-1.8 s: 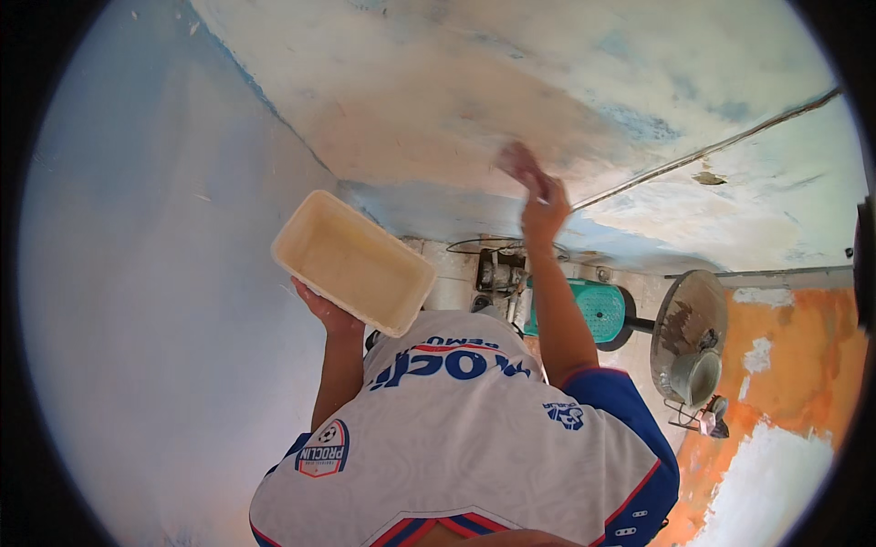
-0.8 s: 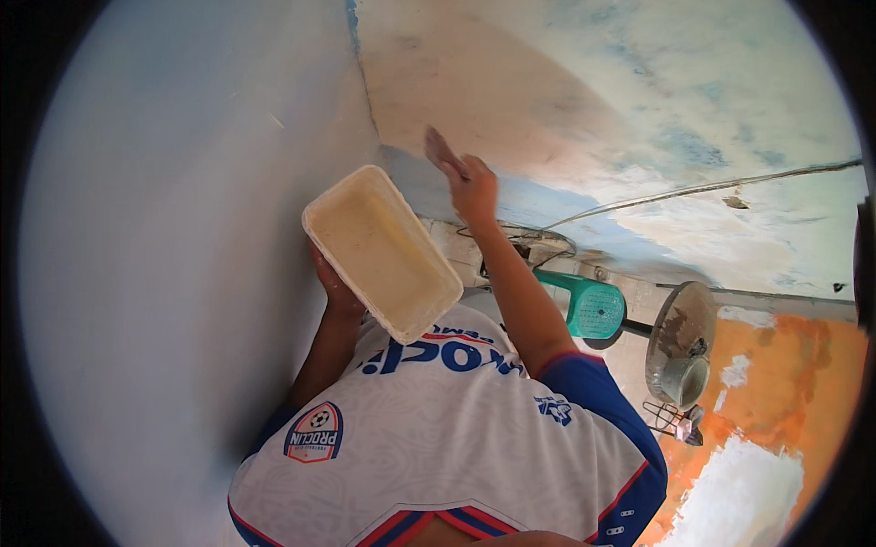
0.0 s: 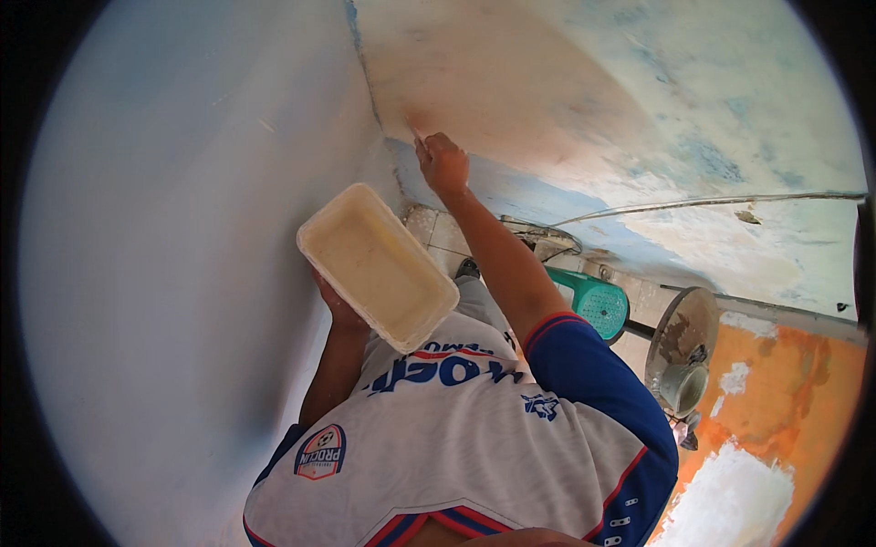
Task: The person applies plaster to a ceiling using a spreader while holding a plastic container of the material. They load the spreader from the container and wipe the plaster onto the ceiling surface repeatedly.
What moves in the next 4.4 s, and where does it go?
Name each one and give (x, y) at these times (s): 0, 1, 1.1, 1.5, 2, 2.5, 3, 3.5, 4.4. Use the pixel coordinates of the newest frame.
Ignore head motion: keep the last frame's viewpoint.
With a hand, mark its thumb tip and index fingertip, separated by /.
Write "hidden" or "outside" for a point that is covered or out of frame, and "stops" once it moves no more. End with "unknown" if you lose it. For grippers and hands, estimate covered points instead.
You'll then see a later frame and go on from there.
rectangular plastic plaster container: (376, 267) (381, 282) (381, 284) (385, 279) (381, 276) (386, 274) (382, 272) (386, 266) (389, 269)
red plaster spreader: (420, 144) (461, 139) (480, 152) (431, 130) (438, 137) (438, 150) (451, 169) (486, 174) (497, 146)
right hand: (419, 145)/(423, 142) (469, 146)/(476, 149) (479, 165)/(485, 169) (442, 140)/(450, 132) (449, 150)/(455, 148) (450, 161)/(457, 160) (459, 179)/(468, 174) (494, 185)/(497, 189) (507, 154)/(513, 153)

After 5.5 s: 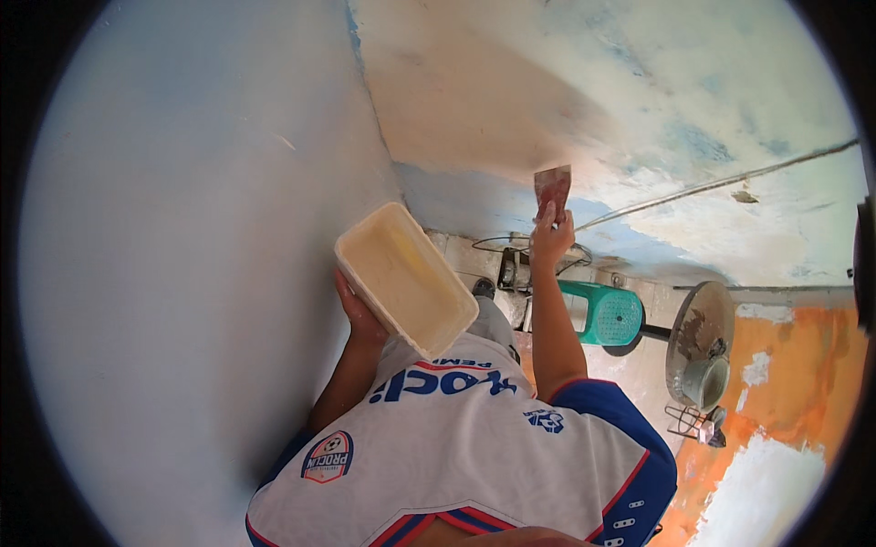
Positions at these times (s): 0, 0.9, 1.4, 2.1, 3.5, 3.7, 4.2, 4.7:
rectangular plastic plaster container: (405, 280) (395, 288) (401, 289) (561, 302) hidden hidden hidden hidden
red plaster spreader: (552, 190) (522, 197) (567, 178) (707, 314) (647, 394) (656, 384) (614, 368) (551, 326)
left hand: (334, 271)/(369, 244) (334, 279)/(361, 250) (342, 297)/(371, 267) (495, 287)/(533, 252) unknown
right hand: (545, 204)/(543, 212) (521, 207)/(526, 209) (576, 187)/(576, 189) (708, 334)/(714, 329) (657, 396)/(665, 383) (662, 395)/(672, 385) (621, 386)/(631, 359) (567, 340)/(563, 318)

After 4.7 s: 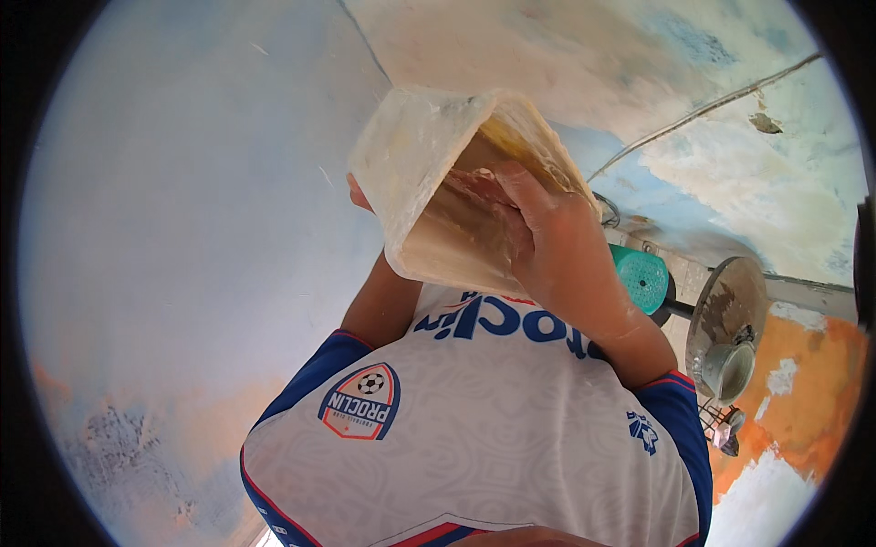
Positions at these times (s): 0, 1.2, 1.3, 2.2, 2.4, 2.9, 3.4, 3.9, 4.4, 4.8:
rectangular plastic plaster container: hidden hidden (431, 164) (485, 144) (492, 147) (484, 192) (420, 174) (413, 148) (399, 143) (406, 156)
red plaster spreader: (482, 189) (424, 186) (442, 176) (569, 158) (577, 157) (582, 155) (542, 78) (549, 93) (547, 79) (536, 81)
right hand: (508, 213)/(493, 177) (457, 194)/(449, 159) (475, 180)/(470, 144) (604, 191)/(589, 154) (616, 186)/(597, 150) (605, 172)/(602, 144) (552, 89)/(564, 87) (559, 102)/(564, 96) (561, 92)/(567, 89) (547, 95)/(554, 93)

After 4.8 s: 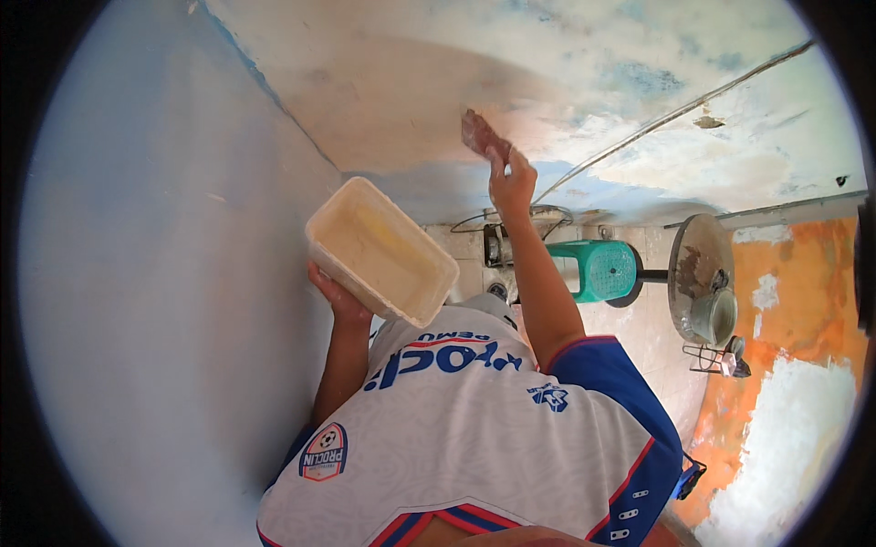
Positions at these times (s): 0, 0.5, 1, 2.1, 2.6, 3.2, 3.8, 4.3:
rectangular plastic plaster container: (382, 252) (378, 254) (373, 255) (373, 261) (371, 261) (374, 265) (370, 265) (388, 253)
red plaster spreader: (483, 137) (515, 125) (544, 132) (525, 139) (525, 139) (483, 146) (525, 121) (551, 129)
right hand: (498, 149)/(503, 144) (525, 132)/(530, 128) (552, 139)/(554, 135) (533, 151)/(533, 146) (532, 152)/(532, 148) (506, 155)/(509, 148) (539, 134)/(540, 130) (559, 137)/(560, 135)

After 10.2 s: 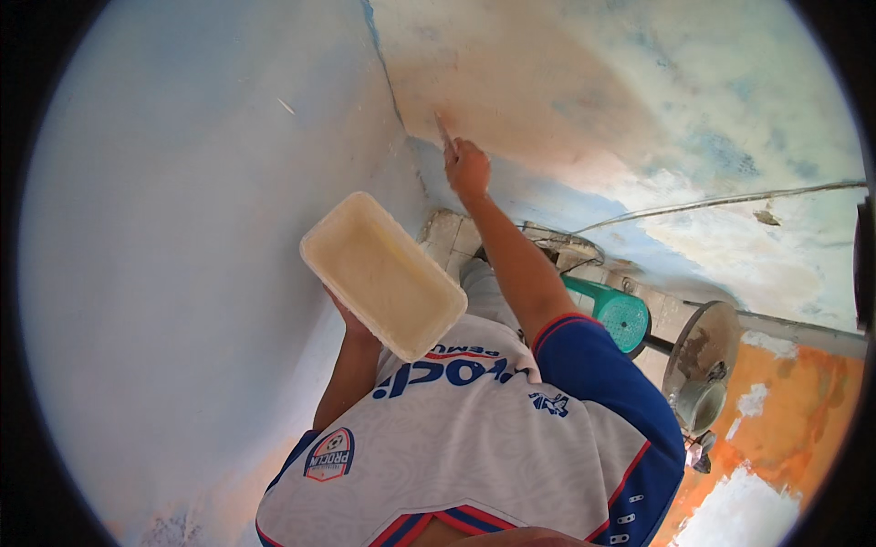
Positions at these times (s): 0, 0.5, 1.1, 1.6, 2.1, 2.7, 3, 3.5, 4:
red plaster spreader: (446, 137) (460, 159) (494, 153) (493, 145) (459, 129) (479, 107) (466, 129) (446, 137) (482, 150)
right hand: (453, 150)/(457, 143) (459, 170)/(468, 169) (496, 164)/(503, 158) (493, 148)/(501, 146) (472, 137)/(481, 135) (487, 122)/(497, 118) (474, 139)/(482, 133) (458, 150)/(469, 143) (489, 161)/(496, 157)

